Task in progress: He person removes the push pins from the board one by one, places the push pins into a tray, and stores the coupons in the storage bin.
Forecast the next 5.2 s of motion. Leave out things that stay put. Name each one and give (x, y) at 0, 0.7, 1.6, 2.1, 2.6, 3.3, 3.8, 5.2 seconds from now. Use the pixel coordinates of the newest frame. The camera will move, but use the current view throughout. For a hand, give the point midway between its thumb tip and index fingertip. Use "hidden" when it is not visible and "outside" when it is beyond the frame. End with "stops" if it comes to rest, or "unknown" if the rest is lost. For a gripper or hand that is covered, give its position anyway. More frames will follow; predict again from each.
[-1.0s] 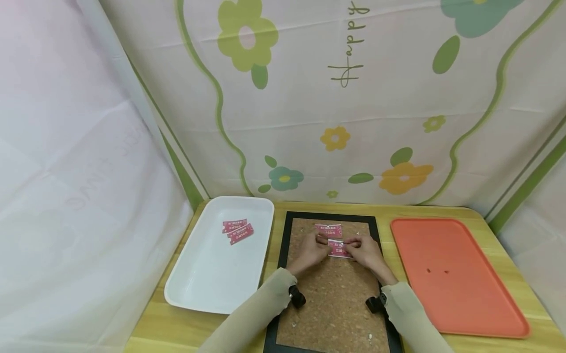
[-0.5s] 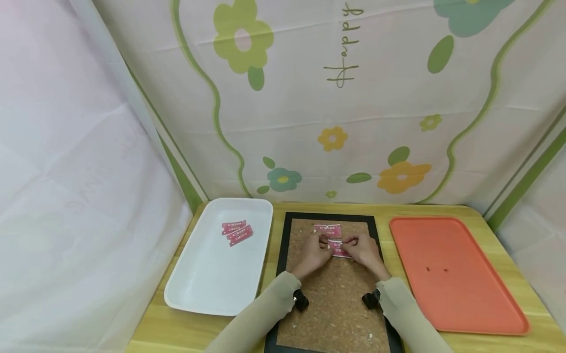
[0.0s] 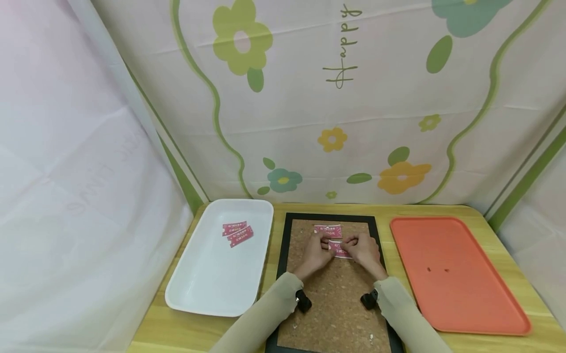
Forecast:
pink coupon: (341, 249) (341, 249) (340, 249) (340, 249) (340, 249) (340, 249) (340, 249) (318, 225)
small metal push pin: (341, 243) (341, 243) (340, 243) (340, 243) (340, 244) (340, 244) (339, 244) (353, 239)
left hand: (334, 246) (334, 247) (334, 247) (334, 248) (334, 248) (334, 246) (334, 247) (307, 223)
right hand: (344, 246) (345, 245) (343, 245) (343, 245) (344, 246) (342, 247) (342, 247) (354, 240)

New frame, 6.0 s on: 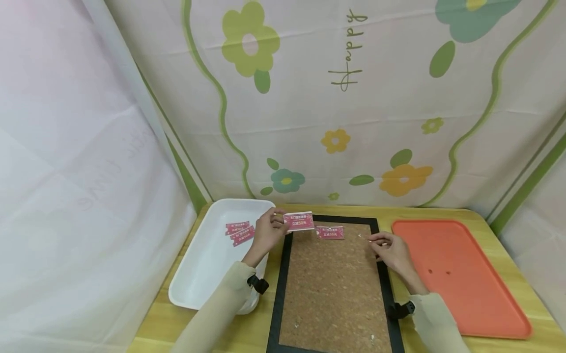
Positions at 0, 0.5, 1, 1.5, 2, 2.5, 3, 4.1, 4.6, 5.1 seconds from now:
pink coupon: (298, 222) (278, 218) (260, 221) (252, 230) (249, 237) stops
small metal push pin: (369, 240) (384, 248) (400, 253) (413, 257) (424, 261) (431, 266) (435, 268) stops
left hand: (288, 220) (267, 217) (248, 222) (240, 230) (237, 236) (236, 240) (236, 241) (250, 224) (269, 221) (287, 221)
right hand: (372, 243) (387, 251) (403, 255) (416, 259) (428, 263) (437, 267) (440, 268) (425, 245) (406, 236) (392, 235)

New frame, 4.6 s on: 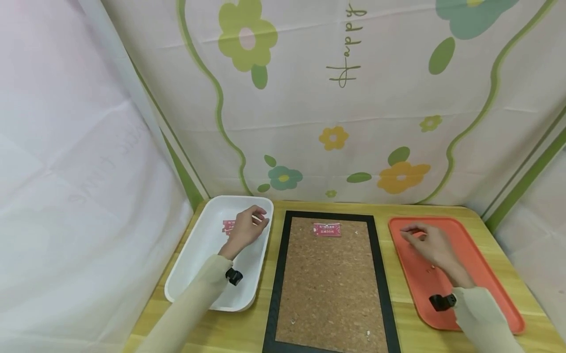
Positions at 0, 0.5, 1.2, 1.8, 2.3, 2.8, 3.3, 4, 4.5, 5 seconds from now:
left hand: (266, 219) (284, 218) (303, 224) (311, 227) (313, 228) stops
right hand: (403, 233) (388, 233) (369, 230) (354, 226) (342, 224) (336, 225) (333, 225) (331, 227) stops

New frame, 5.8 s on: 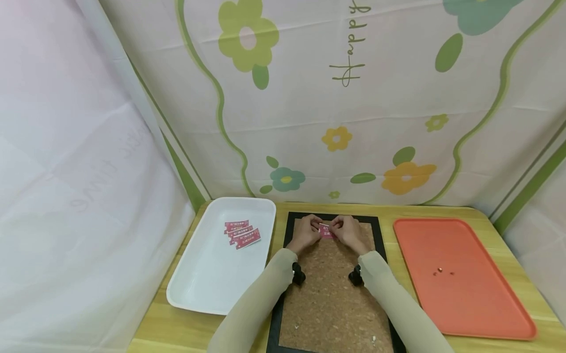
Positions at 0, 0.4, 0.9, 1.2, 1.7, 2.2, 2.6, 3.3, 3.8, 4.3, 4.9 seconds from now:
pink coupon: (328, 231) (327, 231) (328, 230) (327, 231) (327, 232) (323, 232) (313, 231) (281, 223) (260, 227) (252, 234) (252, 242)
small metal push pin: (330, 227) (330, 227) (330, 226) (331, 227) (334, 228) (339, 228) (350, 231) (374, 238) (392, 246) (407, 250) (416, 257)
left hand: (321, 230) (322, 229) (320, 230) (323, 234) (320, 232) (314, 231) (304, 231) (272, 227) (250, 231) (242, 237) (240, 246)
right hand: (331, 228) (331, 229) (332, 228) (333, 230) (336, 230) (342, 230) (353, 233) (377, 240) (394, 248) (409, 251) (420, 260)

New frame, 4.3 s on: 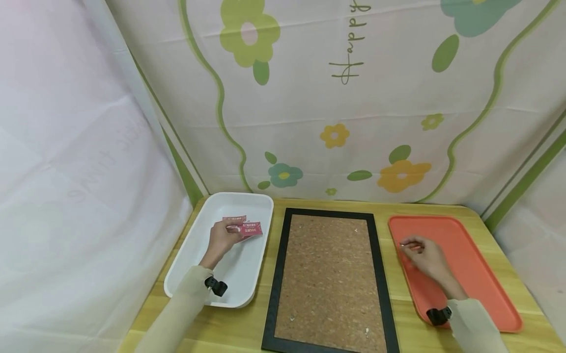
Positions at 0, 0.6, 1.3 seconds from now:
small metal push pin: (402, 246) (410, 252) (416, 259)
right hand: (403, 247) (414, 256) (420, 264)

